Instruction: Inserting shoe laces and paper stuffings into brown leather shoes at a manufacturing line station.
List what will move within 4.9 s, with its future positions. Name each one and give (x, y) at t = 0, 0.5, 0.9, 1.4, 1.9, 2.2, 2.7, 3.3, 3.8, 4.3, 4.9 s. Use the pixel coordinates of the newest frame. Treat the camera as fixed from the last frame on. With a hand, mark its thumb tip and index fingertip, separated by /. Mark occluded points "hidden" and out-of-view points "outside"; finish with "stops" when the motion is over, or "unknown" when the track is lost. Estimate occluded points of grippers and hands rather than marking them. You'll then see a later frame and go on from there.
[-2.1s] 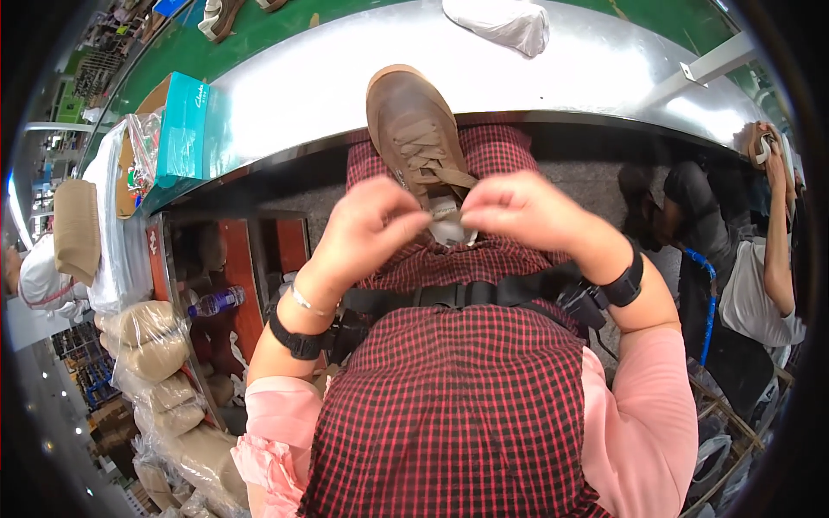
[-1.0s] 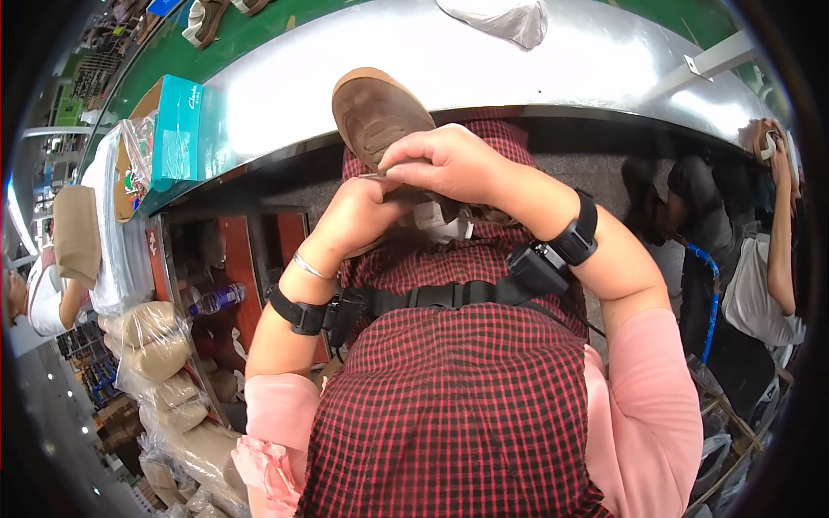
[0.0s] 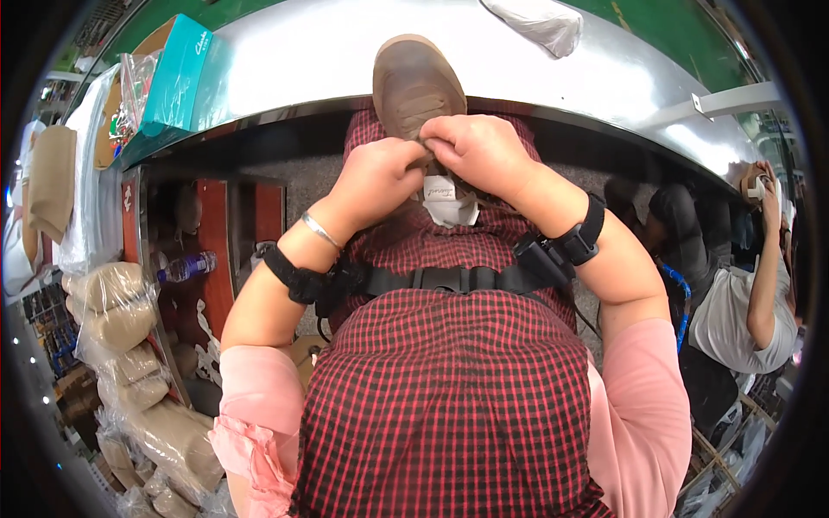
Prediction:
brown leather lace-up shoe: (426, 123) (433, 125) (436, 123) (425, 127) (434, 125) (436, 125) (444, 125) (445, 121) (443, 123) (438, 127) (433, 125)
left hand: (418, 168)/(421, 163) (420, 170)/(425, 163) (426, 169)/(430, 157) (421, 172)/(423, 161) (425, 168)/(430, 158) (432, 168)/(436, 155) (423, 184)/(419, 173) (418, 174)/(410, 170) (94, 246)/(108, 250) (306, 208)/(296, 206) (412, 196)/(396, 190)
right hand: (433, 142)/(427, 134) (453, 156)/(454, 152) (440, 143)/(438, 135) (445, 167)/(438, 159) (451, 165)/(453, 154) (451, 160)/(446, 154) (457, 165)/(452, 164) (476, 144)/(460, 96) (435, 85)/(428, 62) (437, 84)/(426, 58) (509, 197)/(505, 166)

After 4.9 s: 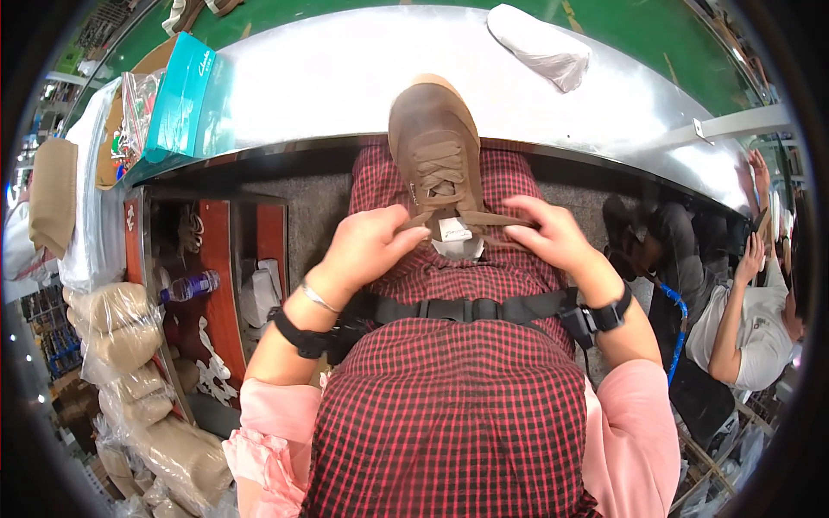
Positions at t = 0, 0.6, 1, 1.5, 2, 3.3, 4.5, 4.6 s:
brown leather lace-up shoe: (438, 162) (444, 190) (443, 189) (438, 179) (436, 164) (433, 167) (448, 134) (448, 121)
left hand: (417, 234)/(401, 228) (510, 243)/(528, 230) (472, 313)/(481, 291) (450, 267)/(446, 255) (468, 276)/(467, 261) (445, 220)/(462, 196) (421, 182)/(405, 132) (423, 169)/(412, 119)
right hand: (511, 233)/(507, 202) (437, 413)/(404, 407) (460, 290)/(450, 284) (500, 236)/(503, 229) (445, 212)/(444, 198) (460, 205)/(454, 173) (474, 177)/(489, 125) (475, 163)/(491, 109)

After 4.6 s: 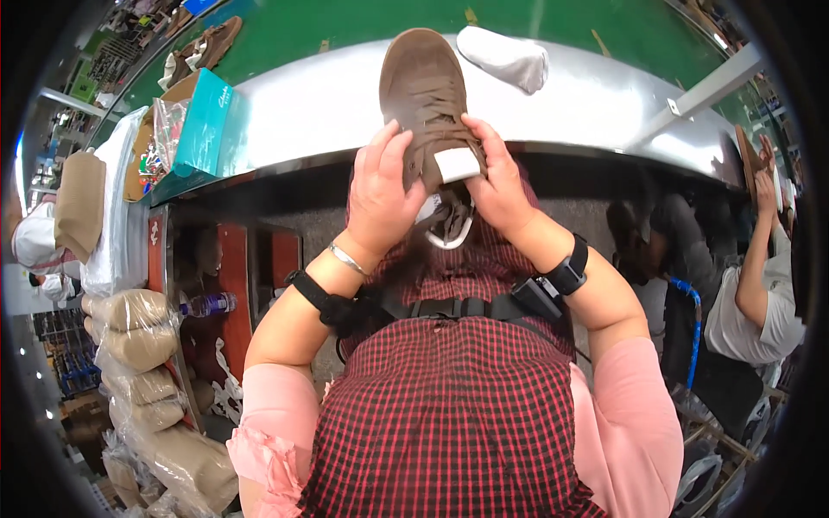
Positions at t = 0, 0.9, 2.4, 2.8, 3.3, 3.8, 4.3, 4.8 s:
brown leather lace-up shoe: (431, 129) (401, 67) (392, 96) (396, 103) (370, 59) (385, 65) (406, 73) (405, 83)
left hand: (415, 173)/(399, 128) (413, 121)/(441, 144) (401, 49)/(391, 50) (413, 63)/(399, 74) (345, 48)/(350, 52) (339, 81)/(355, 77) (336, 254)/(339, 250) (360, 131)/(396, 152)
right hand: (460, 164)/(467, 116) (445, 152)/(422, 135) (413, 117)/(433, 136) (459, 121)/(492, 148) (437, 123)/(448, 96) (448, 172)/(404, 164) (410, 128)/(386, 99) (405, 168)/(391, 149)

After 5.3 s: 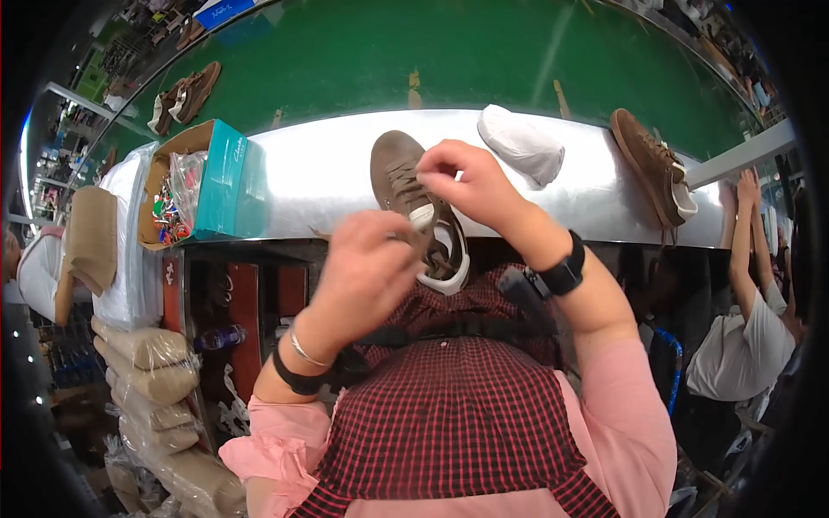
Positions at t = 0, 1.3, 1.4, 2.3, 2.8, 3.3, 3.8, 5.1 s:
brown leather lace-up shoe: (414, 203) (418, 180) (417, 181) (420, 187) (426, 184) (450, 168) (450, 171) (442, 170)
white paper shoe stuffing: (522, 144) (522, 144) (522, 144) (522, 144) (522, 144) (522, 144) (517, 144) (483, 185)
left hand: (410, 275)/(403, 263) (454, 243)/(445, 224) (458, 239)/(449, 220) (423, 215)/(402, 170) (427, 204)/(417, 165) (442, 196)/(439, 157) (449, 193)/(441, 156) (465, 158)/(464, 156)
right hand: (430, 185)/(426, 179) (434, 203)/(423, 195) (435, 203)/(423, 194) (442, 202)/(444, 167) (450, 190)/(451, 163) (471, 179)/(473, 153) (529, 157)/(546, 130) (478, 190)/(479, 139)

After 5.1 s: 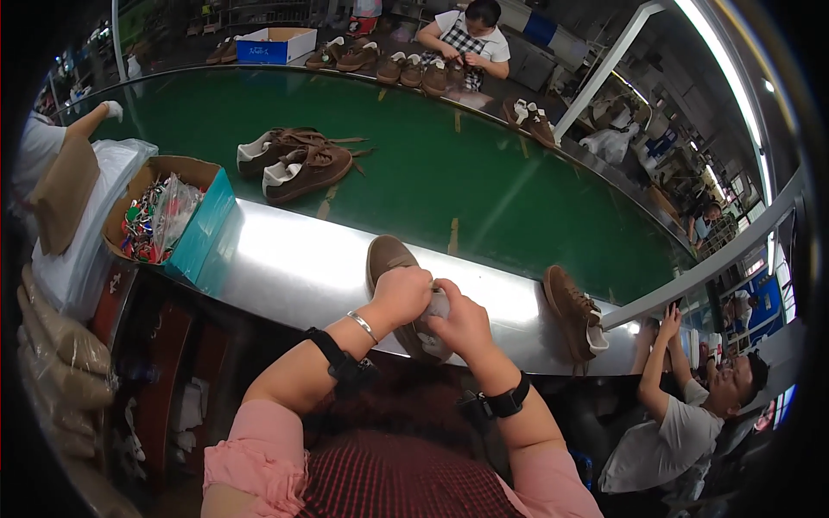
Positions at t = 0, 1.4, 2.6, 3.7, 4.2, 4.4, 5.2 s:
brown leather lace-up shoe: (404, 295) (412, 291) (412, 299) (411, 285) (428, 287) (425, 286) (426, 301)
pair of brown shoes with loose laces: (295, 163) (295, 163) (295, 163) (295, 163) (295, 163) (295, 163) (239, 160)
left hand: (425, 290)/(424, 288) (429, 299)/(427, 287) (418, 309)/(418, 294) (432, 310)/(445, 296) (421, 328)/(429, 319) (374, 306)/(379, 303) (201, 149)/(192, 142)
right hand: (429, 318)/(442, 277) (433, 337)/(440, 328) (438, 342)/(449, 314) (407, 347)/(411, 320) (417, 336)/(428, 318) (418, 333)/(423, 327) (420, 370)/(427, 367)

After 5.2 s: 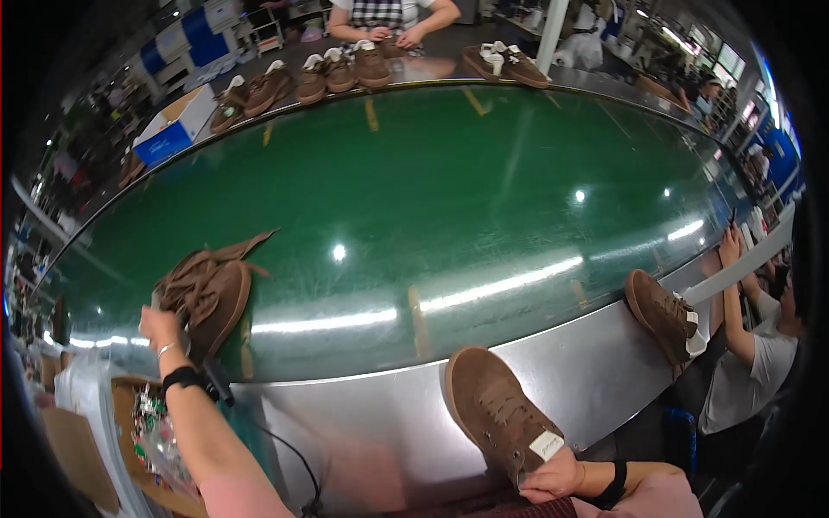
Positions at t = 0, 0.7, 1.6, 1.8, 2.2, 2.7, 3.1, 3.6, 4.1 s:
brown leather lace-up shoe: (506, 418) (503, 413) (550, 446) (539, 450) (482, 441) (475, 434) stops
brown leather lace-up shoe: (665, 316) (665, 316) (665, 316) (652, 316) (541, 399) (527, 407) stops
pair of brown shoes with loose laces: (202, 300) (322, 249) (343, 426) (329, 431) stops
white paper shoe stuffing: hidden hidden hidden hidden hidden (565, 458) (551, 419) (549, 448) (553, 442)
left hand: (158, 311)/(146, 306) (291, 263)/(288, 250) (338, 467)/(325, 451) (528, 490)/(546, 479) (472, 475)/(479, 472) (550, 436)/(557, 421) (552, 423)/(547, 411) (540, 459)/(547, 446) (540, 441)/(540, 427)
right hand: (521, 488)/(528, 482) (502, 491)/(507, 485) (637, 407)/(646, 400) (678, 355)/(683, 344) (573, 445)/(576, 439) (568, 465)/(565, 451) (551, 432)/(572, 382) (537, 454)/(571, 411) (542, 448)/(570, 411)

